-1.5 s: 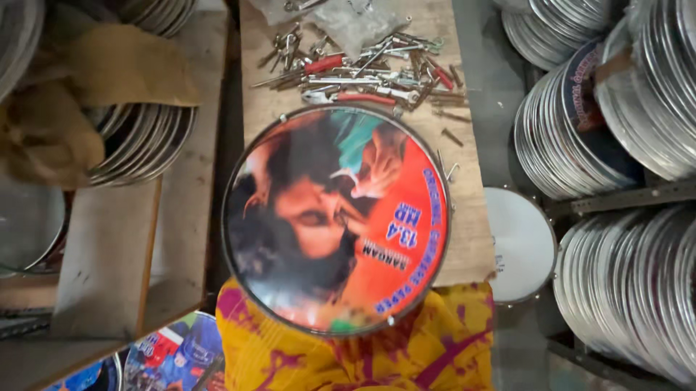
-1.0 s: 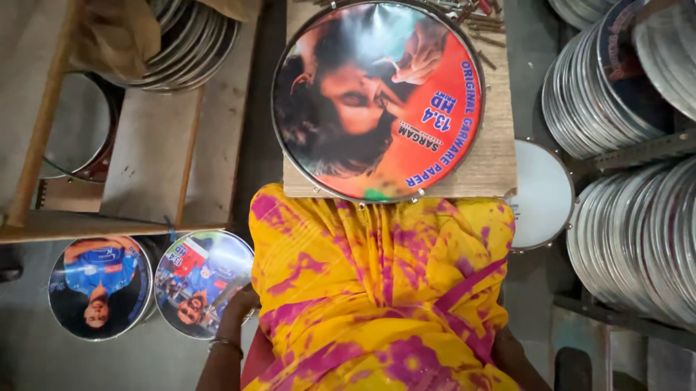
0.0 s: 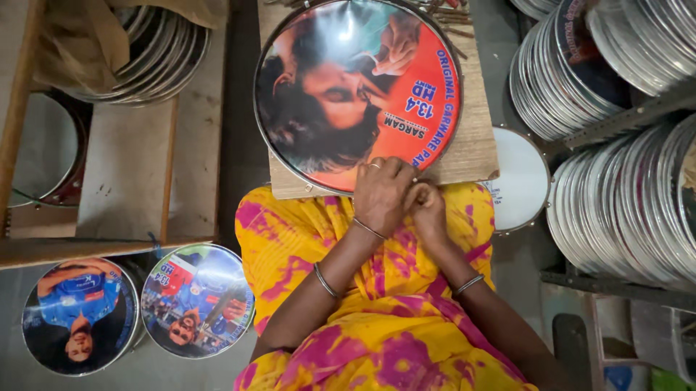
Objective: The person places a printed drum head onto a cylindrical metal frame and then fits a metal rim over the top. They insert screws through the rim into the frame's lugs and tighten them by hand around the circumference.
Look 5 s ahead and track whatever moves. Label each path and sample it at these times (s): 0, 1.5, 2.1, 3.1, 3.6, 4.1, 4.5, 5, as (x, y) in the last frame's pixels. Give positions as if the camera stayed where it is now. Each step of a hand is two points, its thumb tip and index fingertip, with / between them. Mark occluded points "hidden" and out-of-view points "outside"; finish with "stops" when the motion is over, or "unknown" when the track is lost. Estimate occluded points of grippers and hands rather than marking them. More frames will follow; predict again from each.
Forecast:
metal drum with red printed head: (358, 96) (358, 96) (355, 102) (419, 92) (409, 82) (397, 93) stops
left hand: (422, 186)/(416, 173) (305, 143)/(255, 127) (288, 165)/(275, 150) (377, 176)/(394, 177) (352, 162)/(364, 170) (385, 41)/outside (378, 50)/outside (377, 43)/outside
right hand: (407, 202)/(410, 199) (490, 139)/(479, 137) (451, 102)/(447, 81) (411, 32)/outside (419, 8)/outside (417, 21)/outside (425, 47)/outside (465, 91)/(462, 83)

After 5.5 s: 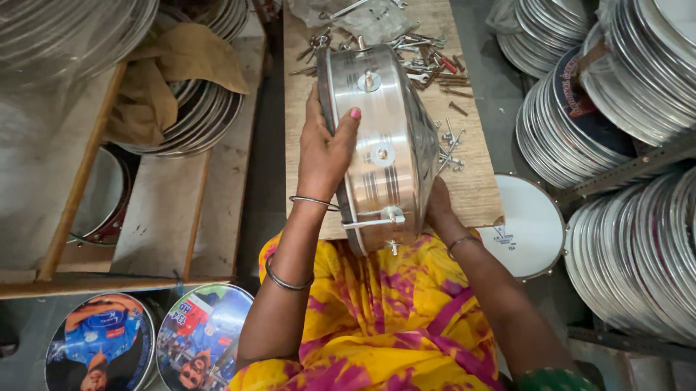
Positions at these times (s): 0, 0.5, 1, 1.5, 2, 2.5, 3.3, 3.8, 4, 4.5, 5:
flat metal tension hook: hidden (469, 108) (413, 138) (373, 58) (327, 67) (348, 86) (355, 98) (362, 107) (345, 100) (344, 108) (353, 115)
left hand: (357, 110)/(327, 73) (356, 107)/(328, 71) (356, 109)/(319, 72) (366, 130)/(324, 87) (370, 135)/(324, 91) (379, 148)/(339, 112) (383, 139)/(337, 93) (368, 142)/(322, 92) (351, 136)/(303, 89) (350, 148)/(305, 110) (359, 150)/(313, 107)
right hand: (412, 184)/(409, 181) (485, 126)/(490, 123) (427, 152)/(430, 137) (391, 85)/(342, 12) (345, 86)/(302, 45) (360, 93)/(315, 70) (370, 101)/(338, 89) (408, 81)/(391, 49) (475, 74)/(473, 51) (458, 163)/(453, 159) (458, 143)/(459, 139)

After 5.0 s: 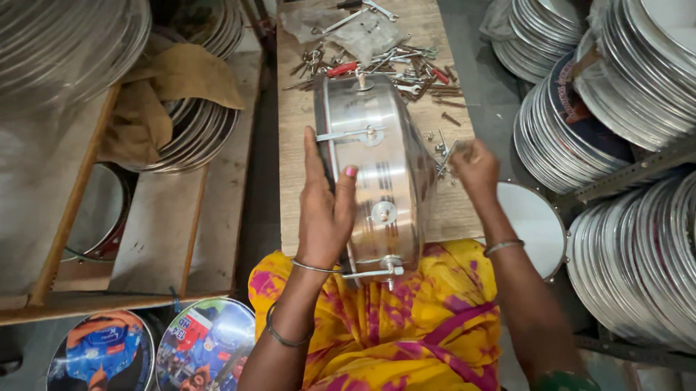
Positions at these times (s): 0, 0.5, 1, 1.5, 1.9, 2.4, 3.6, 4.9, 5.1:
metal drum with red printed head: (370, 174) (377, 178) (375, 176) (376, 177) (375, 176) (377, 177) (381, 174) stops
flat metal tension hook: (343, 136) (356, 140) (360, 141) (360, 145) (358, 143) (362, 146) (367, 143) (373, 145) (374, 143)
small silver screw: (449, 155) (405, 138) (406, 136) (406, 140) (407, 137) (409, 140) (408, 142) stops
left hand: (350, 170)/(303, 129) (362, 172)/(314, 129) (366, 175)/(320, 132) (365, 181)/(321, 138) (364, 180)/(318, 134) (366, 184)/(322, 139) (368, 181)/(326, 133) (378, 183)/(333, 132) (378, 182)/(332, 132)
right hand: (454, 153)/(455, 149) (415, 146)/(413, 130) (411, 143)/(410, 127) (411, 134)/(411, 130) (406, 146)/(409, 130) (411, 143)/(412, 132) (463, 174)/(418, 128) (453, 169)/(419, 131) (458, 171)/(424, 136)

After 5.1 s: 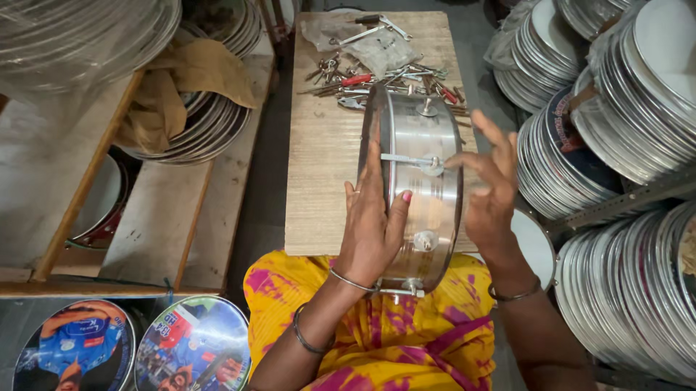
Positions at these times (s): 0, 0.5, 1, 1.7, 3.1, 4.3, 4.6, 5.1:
metal drum with red printed head: (413, 190) (410, 191) (409, 195) (414, 199) (414, 204) (407, 205) stops
flat metal tension hook: (406, 160) (403, 159) (403, 162) (411, 177) (408, 176) (396, 183) stops
small silver screw: (445, 164) (443, 163) (444, 167) (452, 176) (449, 179) (436, 181) stops
left hand: (406, 196)/(367, 145) (404, 197)/(365, 146) (404, 199)/(365, 147) (414, 208)/(379, 164) (411, 210)/(376, 169) (400, 216)/(363, 182) stops
right hand: (492, 191)/(453, 157) (447, 172)/(448, 159) (450, 171)/(450, 159) (452, 184)/(452, 167) (454, 187)/(456, 172) (438, 188)/(438, 174) (441, 189)/(441, 174) (436, 186)/(433, 174)

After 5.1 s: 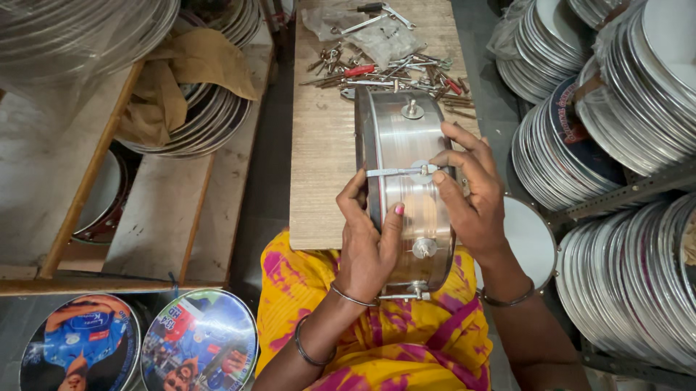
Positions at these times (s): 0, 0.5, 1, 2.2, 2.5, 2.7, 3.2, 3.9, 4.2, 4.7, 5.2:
metal drum with red printed head: (406, 195) (411, 215) (412, 213) (410, 210) (408, 213) (408, 214) (409, 215) (432, 237) (438, 233) stops
flat metal tension hook: (393, 172) (389, 218) (384, 220) (393, 218) (392, 218) (393, 219) (392, 220) (431, 262) (428, 262) (428, 265) (432, 267)
small silver screw: (433, 168) (430, 221) (425, 222) (437, 219) (436, 219) (437, 221) (436, 223) (454, 270) (455, 269) (455, 271) (458, 274)
flat metal tension hook: hidden hidden hidden (389, 116) (376, 121) (380, 127) (389, 141) (427, 185) (431, 185) stops
small silver screw: hidden hidden hidden hidden hidden hidden hidden hidden hidden (484, 175) (471, 193)
left hand: (398, 207)/(358, 172) (401, 214)/(362, 167) (394, 216)/(355, 165) (405, 217)/(360, 165) (405, 218)/(359, 164) (406, 217)/(360, 166) (407, 217)/(358, 165) (442, 234)/(401, 161) (413, 219)/(404, 158) stops
right hand: (436, 176)/(433, 163) (488, 162)/(477, 154) (450, 187)/(457, 184) (386, 117)/(348, 86) (381, 129)/(344, 107) (384, 134)/(346, 118) (401, 149)/(363, 131) (484, 174)/(477, 162) (466, 200)/(465, 199) (491, 184)/(492, 173) (479, 201)/(485, 194)

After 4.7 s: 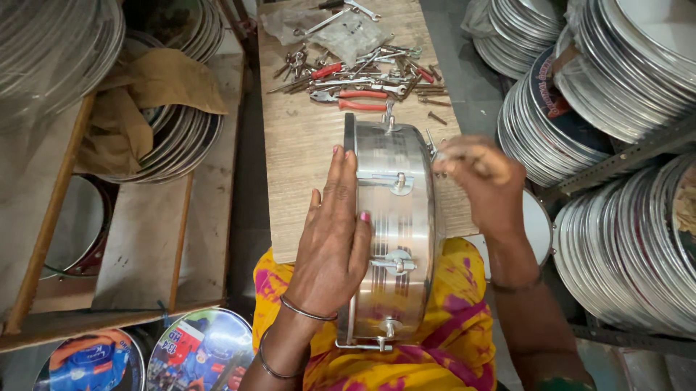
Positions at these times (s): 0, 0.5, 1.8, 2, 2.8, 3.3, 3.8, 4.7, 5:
flat metal tension hook: (376, 177) (380, 180) (376, 180) (376, 177) (376, 179) (370, 178) (369, 177) (365, 180) (360, 175)
small silver screw: (439, 159) (422, 181) (418, 180) (416, 180) (416, 179) (412, 178) (412, 179) (409, 179) (404, 174)
left hand: (362, 218)/(346, 155) (366, 219)/(343, 157) (364, 220)/(341, 159) (362, 223)/(340, 159) (364, 221)/(341, 161) (359, 219)/(332, 157) (357, 221)/(328, 155) (360, 221)/(324, 176) (352, 216)/(324, 181)
right hand: (448, 167)/(447, 155) (431, 188)/(435, 180) (420, 185)/(424, 173) (426, 171)/(418, 167) (418, 188)/(414, 177) (415, 177)/(412, 172) (440, 187)/(410, 171) (414, 175)/(410, 173) (413, 181)/(412, 170)

